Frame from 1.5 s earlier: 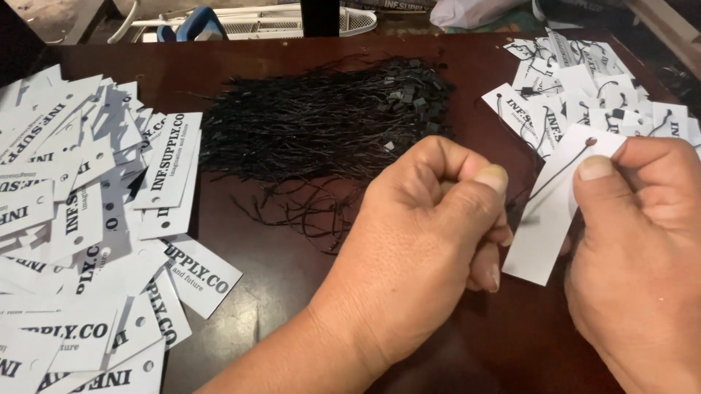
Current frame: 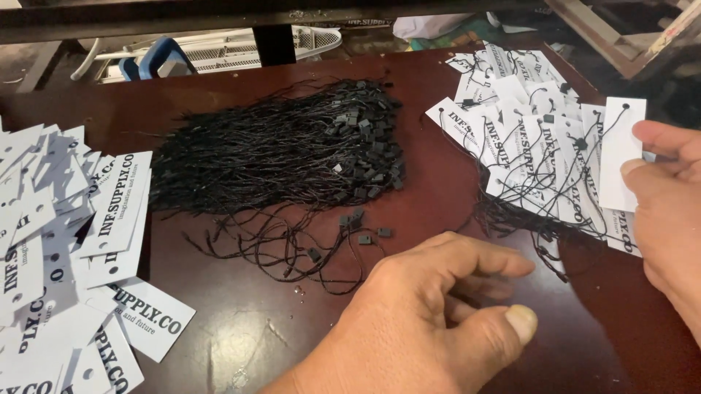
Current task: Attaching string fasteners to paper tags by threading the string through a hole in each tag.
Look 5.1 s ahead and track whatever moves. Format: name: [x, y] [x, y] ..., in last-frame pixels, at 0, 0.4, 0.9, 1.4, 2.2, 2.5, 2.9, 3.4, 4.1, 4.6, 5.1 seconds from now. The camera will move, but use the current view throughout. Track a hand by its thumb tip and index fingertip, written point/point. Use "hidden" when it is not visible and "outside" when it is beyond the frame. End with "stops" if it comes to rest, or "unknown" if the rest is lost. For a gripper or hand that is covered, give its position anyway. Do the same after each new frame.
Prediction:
white paper tag: [621, 153] [634, 160] [586, 187] [586, 187] [586, 187] [586, 187] [586, 187] hidden hidden hidden hidden
black string fastener: hidden hidden hidden [358, 233] [358, 233] [358, 233] [363, 229] [375, 224] [328, 231] [375, 228] [370, 204]
left hand: [526, 314]/[529, 272] [476, 248]/[482, 231] [299, 117]/[317, 109] [245, 171]/[270, 166] [282, 199]/[305, 193] [288, 202]/[310, 197] [291, 204]/[311, 198] [374, 259]/[375, 226] [317, 208]/[313, 220] [362, 235]/[356, 239] [306, 205]/[315, 210]
right hand: [631, 163]/[642, 130] [636, 164]/[641, 132] [538, 173]/[520, 162] [416, 230]/[398, 214] [379, 219]/[364, 210] [378, 220]/[382, 221] [382, 219]/[394, 225] [397, 212]/[388, 201] [414, 215]/[400, 183] [397, 219]/[386, 201] [420, 195]/[408, 187]

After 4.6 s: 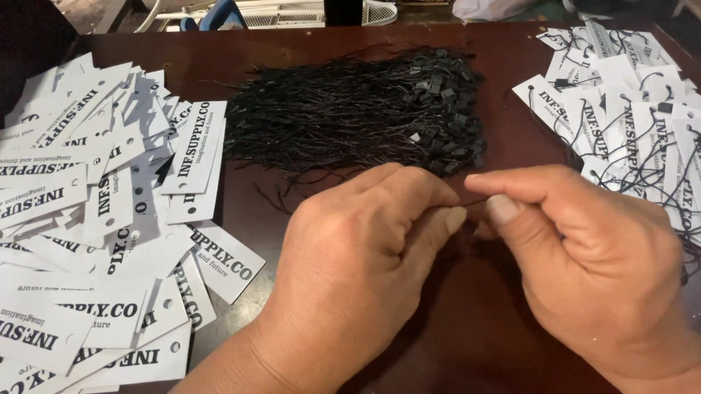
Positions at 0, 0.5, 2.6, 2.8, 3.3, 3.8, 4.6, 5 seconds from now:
black string fastener: [472, 204] [466, 178] [463, 216] stops
white paper tag: hidden hidden hidden hidden hidden [146, 157] [157, 140] [142, 149]
left hand: [457, 209]/[447, 213] [395, 171]/[403, 178] [48, 168]/outside [84, 194]/[45, 170] [124, 193]/[96, 140] [181, 161]/[156, 160] [193, 155]/[201, 115] [175, 162]/[152, 123]
right hand: [489, 199]/[476, 178] [517, 176]/[500, 167] [479, 204]/[481, 205] stops

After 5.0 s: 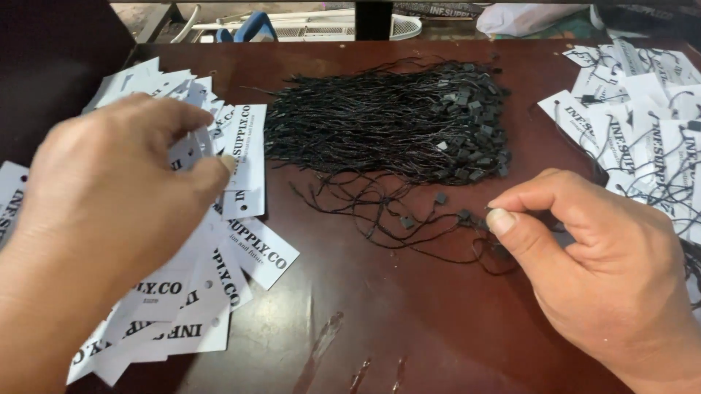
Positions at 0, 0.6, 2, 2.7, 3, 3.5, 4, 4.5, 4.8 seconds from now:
black string fastener: [486, 220] [486, 218] [483, 218] [495, 206] [505, 196] [517, 190] [508, 194] stops
white paper tag: [195, 148] [252, 160] [269, 149] [447, 183] [495, 183] [497, 225] [488, 226] [491, 230] [495, 234]
left hand: [223, 160]/[203, 125] [281, 161]/[262, 170] [239, 151]/[263, 106] [420, 205]/[435, 153] [472, 215]/[501, 174] [466, 271]/[511, 200] [469, 260]/[506, 192] [470, 270]/[503, 184] [479, 271]/[510, 190]
right hand: [502, 210]/[503, 211] [503, 208]/[502, 210] [498, 210]/[501, 210] [511, 208]/[506, 205] [518, 202]/[518, 200] [531, 195]/[537, 199] [523, 202]/[529, 211] [521, 205]/[527, 211] [524, 205]/[529, 216]

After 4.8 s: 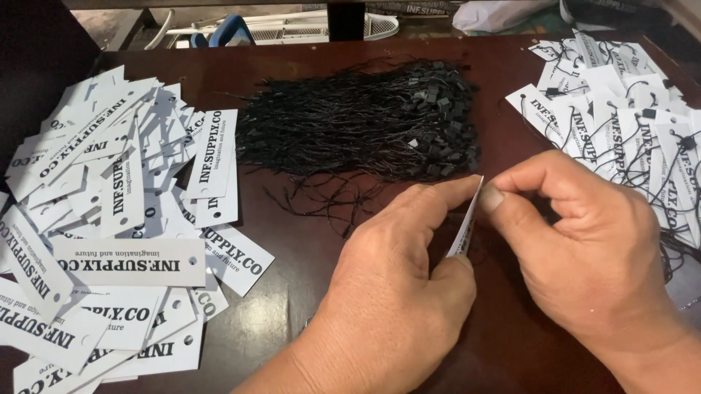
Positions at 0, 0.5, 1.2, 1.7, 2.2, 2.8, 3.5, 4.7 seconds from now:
black string fastener: [482, 188] [479, 194] [467, 214] [463, 212] [470, 210] [470, 209] [469, 204] [526, 166]
white paper tag: [464, 227] [460, 271] [526, 301] [489, 301] [453, 299] [468, 290] [461, 280] [509, 234]
left hand: [451, 263]/[477, 183] [481, 231]/[489, 197] [452, 227]/[454, 230] [496, 226]/[461, 231] [471, 224]/[474, 214] [479, 217]/[471, 207] [459, 211]/[478, 208] [502, 165]/[506, 182]
right hand: [495, 197]/[500, 207] [483, 203]/[484, 207] [473, 222]/[465, 232] [478, 225]/[469, 214] [465, 222]/[469, 217] [475, 203]/[485, 187] [481, 205]/[490, 200] [531, 162]/[537, 160]

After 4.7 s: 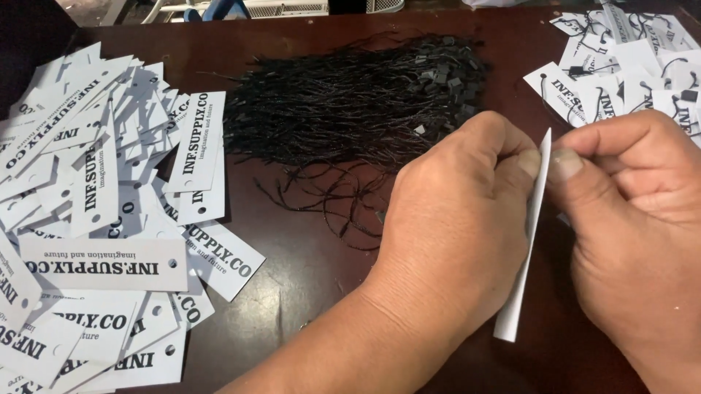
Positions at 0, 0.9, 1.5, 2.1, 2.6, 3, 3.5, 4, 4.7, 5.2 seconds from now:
black string fastener: [551, 159] [534, 172] [530, 167] [525, 145] [560, 120] [667, 126] [694, 149] [655, 161] stops
white paper tag: [528, 235] [603, 261] [583, 256] [540, 214] [562, 183] [658, 157] outside [684, 164] [695, 156] [700, 159]
left hand: [524, 157]/[528, 177] [526, 161]/[510, 184] [526, 171]/[508, 182] [448, 156]/[444, 175] [402, 104]/[387, 111] [507, 171]/[491, 175] [618, 344]/[642, 310] outside outside/[697, 332] [457, 138]/[480, 114]
right hand: [555, 153]/[562, 151] [596, 154]/[532, 169] [554, 182]/[539, 160] [542, 163]/[552, 141] [580, 130]/[609, 101] [664, 141]/[697, 99] outside outside outside outside

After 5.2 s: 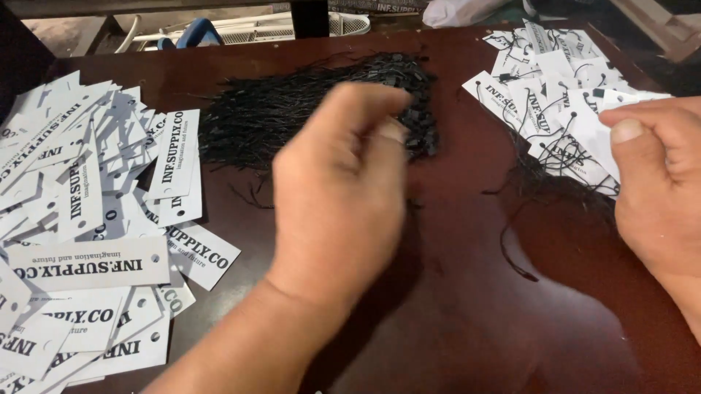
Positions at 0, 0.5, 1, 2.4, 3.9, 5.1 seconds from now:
white paper tag: [597, 140] [605, 154] stops
black string fastener: [368, 202] [368, 202] [383, 208] [459, 150] [412, 196] [416, 226]
left hand: [390, 127]/[405, 107] [289, 132]/[304, 114] [294, 128]/[308, 113] [305, 121]/[316, 117] [408, 190]/[419, 179] [442, 209]/[454, 140]
right hand: [632, 125]/[609, 121] [443, 192]/[432, 186] [432, 210]/[432, 206] [531, 152]/[524, 136] [461, 180]/[457, 193] [440, 222]/[443, 214]

